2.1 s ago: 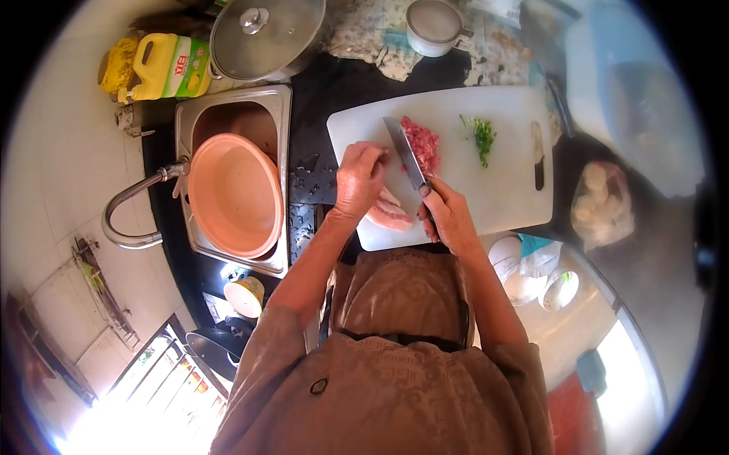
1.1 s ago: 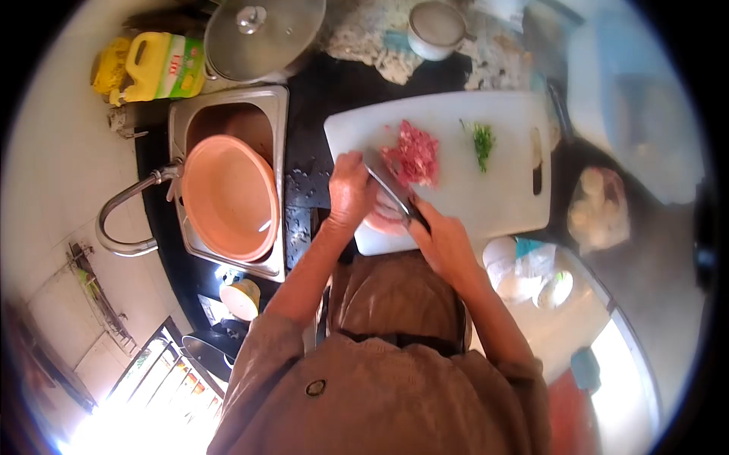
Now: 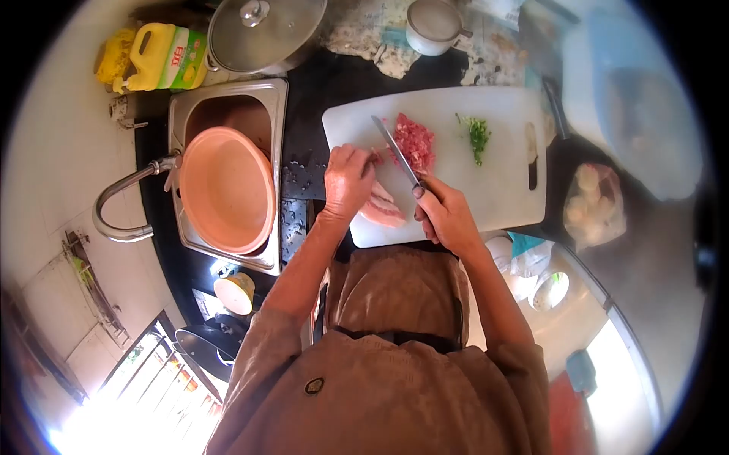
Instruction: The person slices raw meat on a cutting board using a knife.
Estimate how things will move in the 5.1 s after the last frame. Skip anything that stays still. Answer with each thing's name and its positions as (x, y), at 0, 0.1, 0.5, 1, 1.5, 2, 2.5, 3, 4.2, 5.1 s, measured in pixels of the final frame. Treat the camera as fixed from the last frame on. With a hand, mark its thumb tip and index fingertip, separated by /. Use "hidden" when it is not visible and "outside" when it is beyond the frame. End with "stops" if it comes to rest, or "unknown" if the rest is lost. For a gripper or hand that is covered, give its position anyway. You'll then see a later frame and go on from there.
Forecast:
steel cleaver with black handle: (400, 157) (396, 179) (380, 169) (389, 182) (395, 168) (377, 162) (381, 168) (396, 165) (432, 179) (390, 213)
left hand: (369, 166)/(369, 156) (369, 164)/(368, 154) (368, 165)/(370, 154) (366, 167)/(365, 159) (364, 164)/(365, 156) (364, 164)/(366, 156) (353, 165)/(355, 157) (362, 156)/(358, 149) (365, 152)/(369, 137) (367, 205)/(355, 204)
right hand: (417, 194)/(411, 198) (414, 205)/(409, 199) (398, 201)/(401, 191) (409, 213)/(409, 198) (413, 203)/(405, 199) (397, 192)/(391, 189) (402, 194)/(391, 193) (415, 192)/(403, 189) (459, 205)/(444, 216) (414, 244)/(419, 229)

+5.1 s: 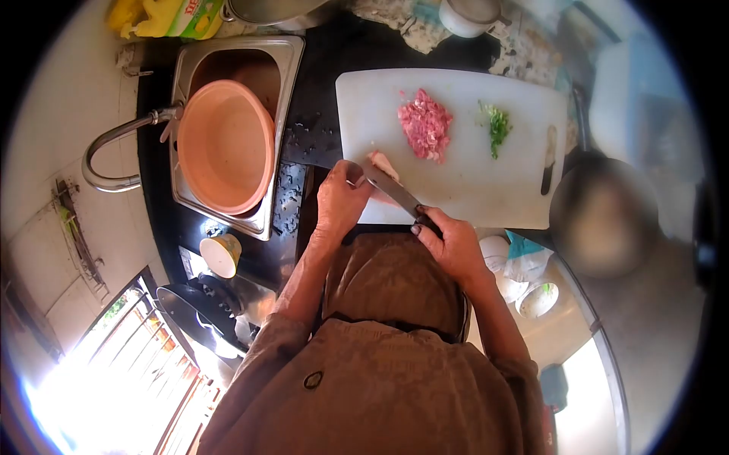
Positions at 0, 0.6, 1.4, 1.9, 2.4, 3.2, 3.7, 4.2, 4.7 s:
steel cleaver with black handle: (394, 191) (403, 157) (430, 193) (404, 214) (404, 209) (400, 200) (405, 201) (418, 176) (443, 163)
slab of raw pork belly: (382, 176) (384, 190) (386, 190) (389, 188) (388, 184) (387, 181) (393, 189) (377, 181) (384, 187)
small pale strip of pork fat: hidden hidden (389, 136) (371, 107) stops
left hand: (370, 180)/(357, 177) (369, 188)/(358, 181) (378, 134)/(383, 117) (370, 190)/(357, 182) (379, 178)/(363, 178) (378, 181)/(363, 172) (372, 177)/(358, 173) (361, 174)/(352, 168) (373, 162)/(368, 138)
right hand: (415, 228)/(422, 213) (430, 195)/(422, 187) (451, 236)/(447, 222) (425, 256)/(430, 232) (422, 252)/(428, 229) (417, 237)/(423, 220) (422, 236)/(427, 219) (440, 213)/(429, 203) (484, 186)/(462, 227)

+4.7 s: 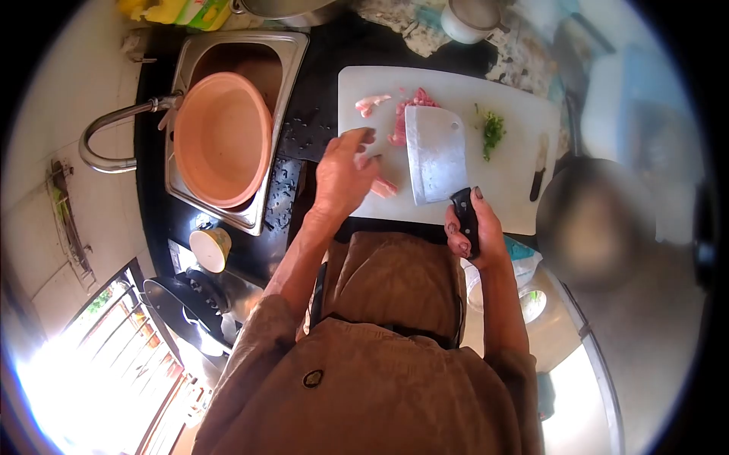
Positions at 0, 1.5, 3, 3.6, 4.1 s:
steel cleaver with black handle: (439, 160) (398, 153) (391, 148) (397, 163) (383, 143)
left hand: (369, 157)/(366, 133) (377, 150)/(387, 136) (375, 154)/(384, 139) stops
right hand: (478, 183)/(456, 223) (408, 199)/(418, 175) (396, 189)/(407, 171) (406, 202)/(416, 180) (396, 185)/(403, 168)

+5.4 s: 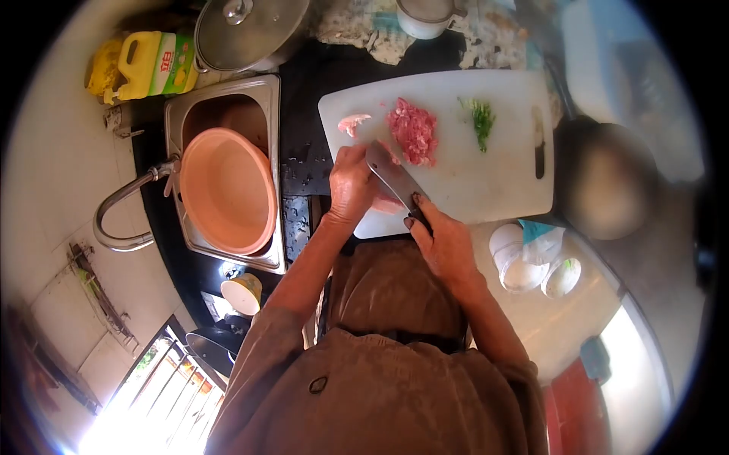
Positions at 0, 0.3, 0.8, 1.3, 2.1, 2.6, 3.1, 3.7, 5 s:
steel cleaver with black handle: (396, 180) (383, 160) (401, 177) (403, 185) (392, 173) (391, 173) (410, 155) (391, 167) (399, 153)
left hand: (374, 168)/(382, 151) (372, 168)/(377, 158) (382, 174)/(387, 159) (387, 180)/(390, 162) (386, 179)/(389, 162) (385, 181)/(389, 163) (380, 160)/(390, 150) (374, 170)/(382, 158) (373, 163)/(381, 154)
right hand: (410, 218)/(418, 195) (398, 201)/(408, 178) (412, 214)/(420, 192) (419, 227)/(427, 204) (410, 210)/(415, 192) (411, 213)/(414, 194) (432, 190)/(420, 184) (408, 211)/(416, 191) (414, 192)/(410, 186)

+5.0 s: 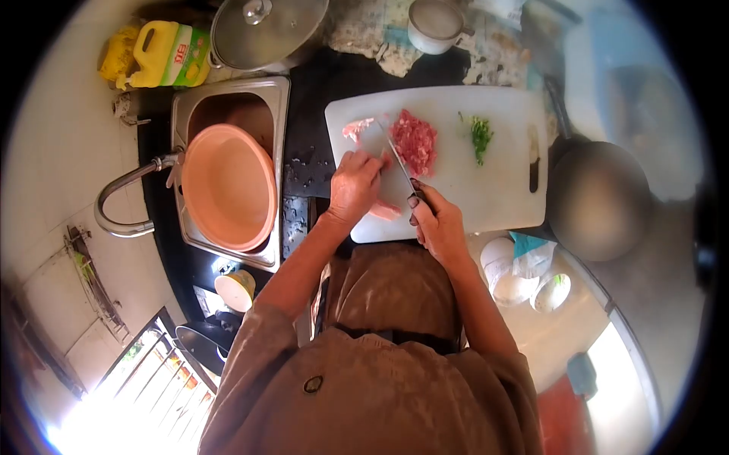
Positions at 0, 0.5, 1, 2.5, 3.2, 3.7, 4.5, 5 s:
steel cleaver with black handle: (400, 162) (374, 154) (397, 184) (399, 182) (403, 192) (379, 175) (393, 182) (410, 191)
left hand: (374, 169)/(382, 161) (376, 175)/(381, 165) (372, 174)/(377, 164) (368, 171)/(371, 163) (368, 175)/(372, 166) (369, 172)/(369, 165) (351, 179)/(342, 171) (364, 200)/(355, 187)
right hand: (411, 199)/(408, 194) (392, 196)/(397, 178) (412, 223)/(416, 208) (414, 217)/(414, 206) (415, 222)/(413, 209) (395, 209)/(395, 200) (414, 212)/(405, 209) (436, 217)/(423, 217)

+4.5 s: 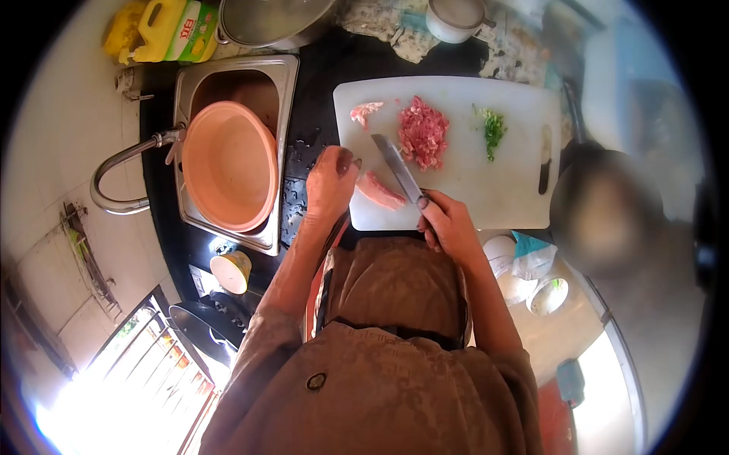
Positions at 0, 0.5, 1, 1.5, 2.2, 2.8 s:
steel cleaver with black handle: (400, 171) (417, 181) (402, 197) (402, 211) (399, 207) (379, 186)
slab of raw pork belly: (379, 191) (380, 193) (383, 190) (393, 179) (393, 173) (400, 174)
left hand: (356, 165)/(348, 155) (369, 186)/(360, 173) (374, 178)/(355, 169) (378, 178)/(362, 182) (378, 177)/(364, 182) (381, 178)/(371, 169)
right hand: (420, 204)/(411, 200) (441, 210)/(428, 209) (425, 234)/(427, 213) (427, 249)/(430, 225) (423, 251)/(425, 225) (397, 227)/(402, 206)

